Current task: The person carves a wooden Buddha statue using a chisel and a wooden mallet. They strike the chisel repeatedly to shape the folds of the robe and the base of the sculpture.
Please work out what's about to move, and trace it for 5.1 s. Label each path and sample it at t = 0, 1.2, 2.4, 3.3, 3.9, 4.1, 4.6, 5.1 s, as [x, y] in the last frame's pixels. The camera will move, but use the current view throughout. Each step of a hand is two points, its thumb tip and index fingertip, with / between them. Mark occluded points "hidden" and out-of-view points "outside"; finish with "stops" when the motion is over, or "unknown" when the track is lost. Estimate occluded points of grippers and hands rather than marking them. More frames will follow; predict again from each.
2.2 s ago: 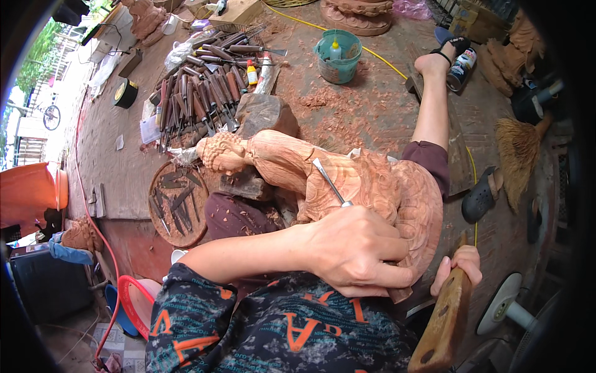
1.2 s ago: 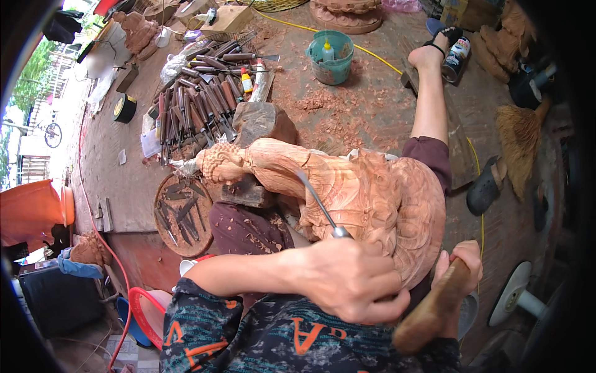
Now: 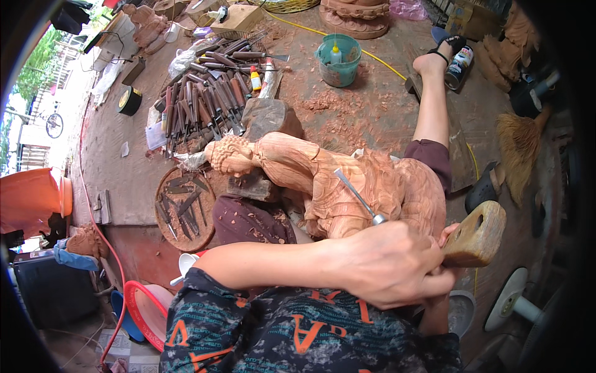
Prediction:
wood-handled steel chisel: [378, 219] [344, 210] [352, 197] [411, 178] [394, 139] [389, 136] [392, 135] [392, 141]
flat wooden mallet with holes: [470, 241] [423, 312] [436, 286] [492, 203] [479, 162] [470, 158] [481, 157] [498, 165]
left hand: [421, 291]/[433, 272] [384, 280]/[379, 268] [401, 278]/[395, 251] [437, 200]/[453, 172] [426, 138]/[425, 112] [417, 134]/[415, 109] [424, 134]/[421, 103] [430, 140]/[431, 98]
right hand: [425, 243]/[446, 230] [436, 255]/[449, 261] [449, 246]/[460, 247] [461, 220]/[481, 194] [465, 167]/[467, 148] [453, 176]/[461, 159] [462, 176]/[472, 157] [472, 179]/[490, 145]

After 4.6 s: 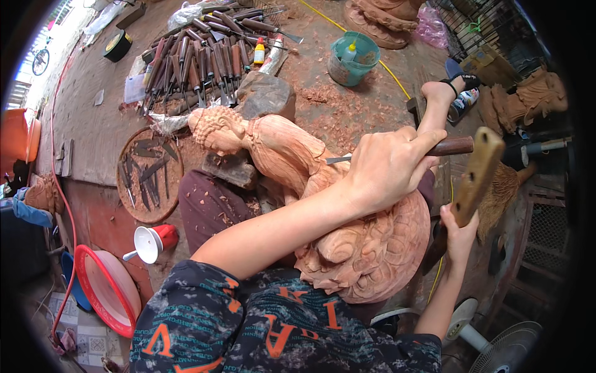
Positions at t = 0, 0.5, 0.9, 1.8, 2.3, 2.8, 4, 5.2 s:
wood-handled steel chisel: [399, 152] [403, 160] [403, 151] [408, 173] [404, 172] [405, 176] [400, 173] [397, 168]
flat wooden mallet with holes: [468, 194] [482, 207] [488, 205] [490, 205] [479, 218] [480, 222] [472, 226] [478, 221]
left hand: [430, 161]/[437, 132] [439, 171]/[456, 134] [439, 164]/[452, 125] [442, 189]/[457, 158] [435, 190]/[447, 164] [435, 196]/[452, 168] [434, 194]/[453, 167] [436, 190]/[444, 166]
right hand: [445, 206]/[458, 192] [455, 213]/[480, 187] [463, 205]/[488, 176] [459, 211]/[477, 191] [442, 227]/[465, 205] [439, 233]/[453, 224] [441, 235]/[460, 220] [445, 231]/[473, 208]

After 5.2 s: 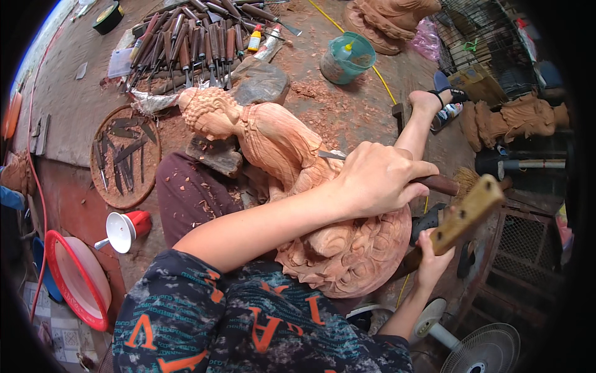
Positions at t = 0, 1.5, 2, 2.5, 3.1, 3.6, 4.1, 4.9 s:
wood-handled steel chisel: [387, 170] [348, 85] [362, 91] [367, 96] [377, 104] [373, 113] [353, 85] [370, 100]
flat wooden mallet with holes: [456, 226] [457, 198] [490, 132] [503, 121] [484, 120] [485, 125] [491, 109] [506, 101]
left hand: [423, 194]/[432, 172] [376, 22]/[383, 23] [403, 41]/[405, 44] [412, 55]/[408, 57] [423, 63]/[425, 74] [424, 72]/[420, 83] [397, 24]/[400, 23] [421, 51]/[417, 57]
right hand: [424, 232]/[451, 214] [424, 215]/[434, 201] [472, 111]/[475, 105] [478, 129]/[485, 100] [476, 153]/[481, 120] [471, 159]/[472, 121] [469, 144]/[478, 128] [488, 133]/[490, 94]

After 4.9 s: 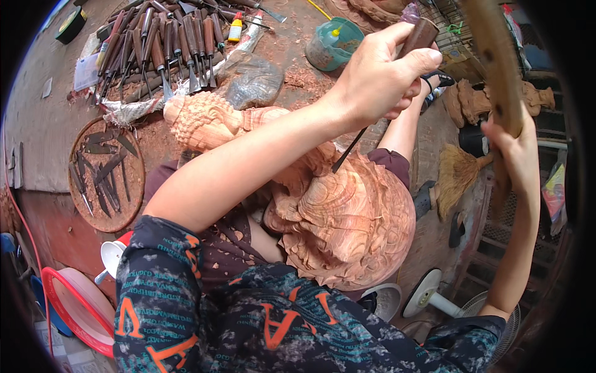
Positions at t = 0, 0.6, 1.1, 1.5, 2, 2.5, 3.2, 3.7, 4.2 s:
wood-handled steel chisel: [382, 101] [383, 117] [373, 98] [373, 95] [374, 96] [390, 116] [427, 228] [416, 156] [410, 135]
flat wooden mallet with holes: [504, 98] [494, 112] [498, 117] [506, 118] [508, 110] [518, 121] [501, 144] [511, 172] [524, 157]
left hand: [441, 56]/[431, 58] [443, 72]/[430, 76] [420, 26]/[412, 41] [433, 30]/[423, 42] [438, 38]/[428, 50] [459, 73]/[446, 81] [475, 270]/[500, 228] [462, 159]/[467, 112] [458, 134]/[452, 75]
right hand: [486, 127]/[488, 89] [479, 142]/[481, 116] [476, 147]/[484, 136] [480, 147]/[489, 141] [482, 138]/[490, 135] [499, 148]/[501, 116] [471, 177]/[481, 162] [482, 193]/[491, 169] [496, 180]/[516, 122]

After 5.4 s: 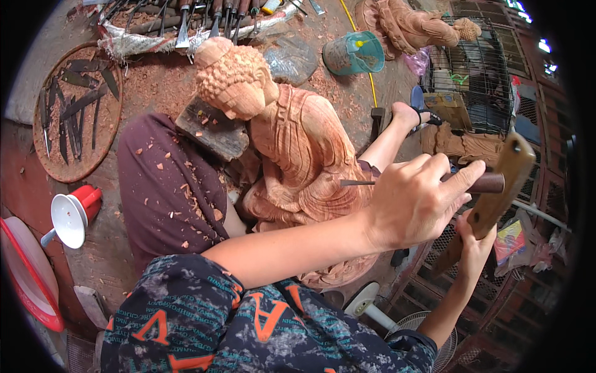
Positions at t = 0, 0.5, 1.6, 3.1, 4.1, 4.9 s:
wood-handled steel chisel: [419, 183] [422, 166] [417, 178] [411, 184] [405, 191] [400, 195]
flat wooden mallet with holes: [489, 207] [500, 225] [504, 229] [461, 230] [451, 245] [444, 243]
left hand: [457, 194]/[472, 156] [456, 179]/[474, 140] [455, 191]/[474, 155] [440, 200]/[459, 174] [428, 208]/[450, 186] [427, 215]/[448, 192]
right hand: [460, 221]/[474, 200] [479, 221]/[504, 193] [481, 225]/[513, 199] [434, 232]/[457, 215] [432, 239]/[458, 223] [418, 242]/[431, 235]

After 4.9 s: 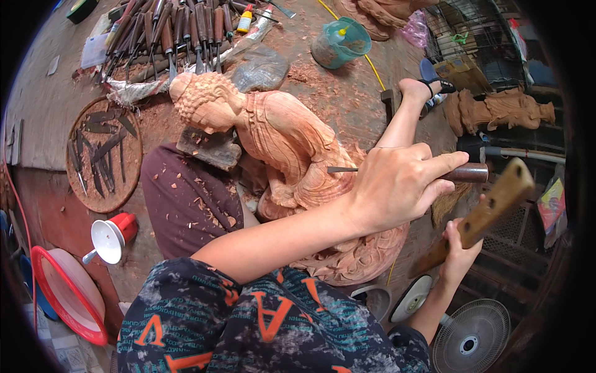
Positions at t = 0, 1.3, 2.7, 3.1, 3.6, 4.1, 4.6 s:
wood-handled steel chisel: [405, 172] [414, 169] [413, 172] [415, 179] [413, 165] [412, 168] [412, 185]
flat wooden mallet with holes: [479, 219] [496, 226] [493, 221] [491, 218] [501, 207] [506, 226] [492, 211]
left hand: [442, 188]/[458, 156] [459, 189]/[475, 151] [457, 190]/[473, 150] [462, 210]/[475, 170] [465, 186]/[473, 142] [460, 183]/[467, 135] [456, 205]/[478, 159]
right hand: [450, 223]/[464, 213] [475, 220]/[503, 196] [461, 223]/[496, 200] [452, 228]/[465, 217] [466, 223]/[496, 199] [476, 220]/[498, 197] [455, 224]/[470, 212]

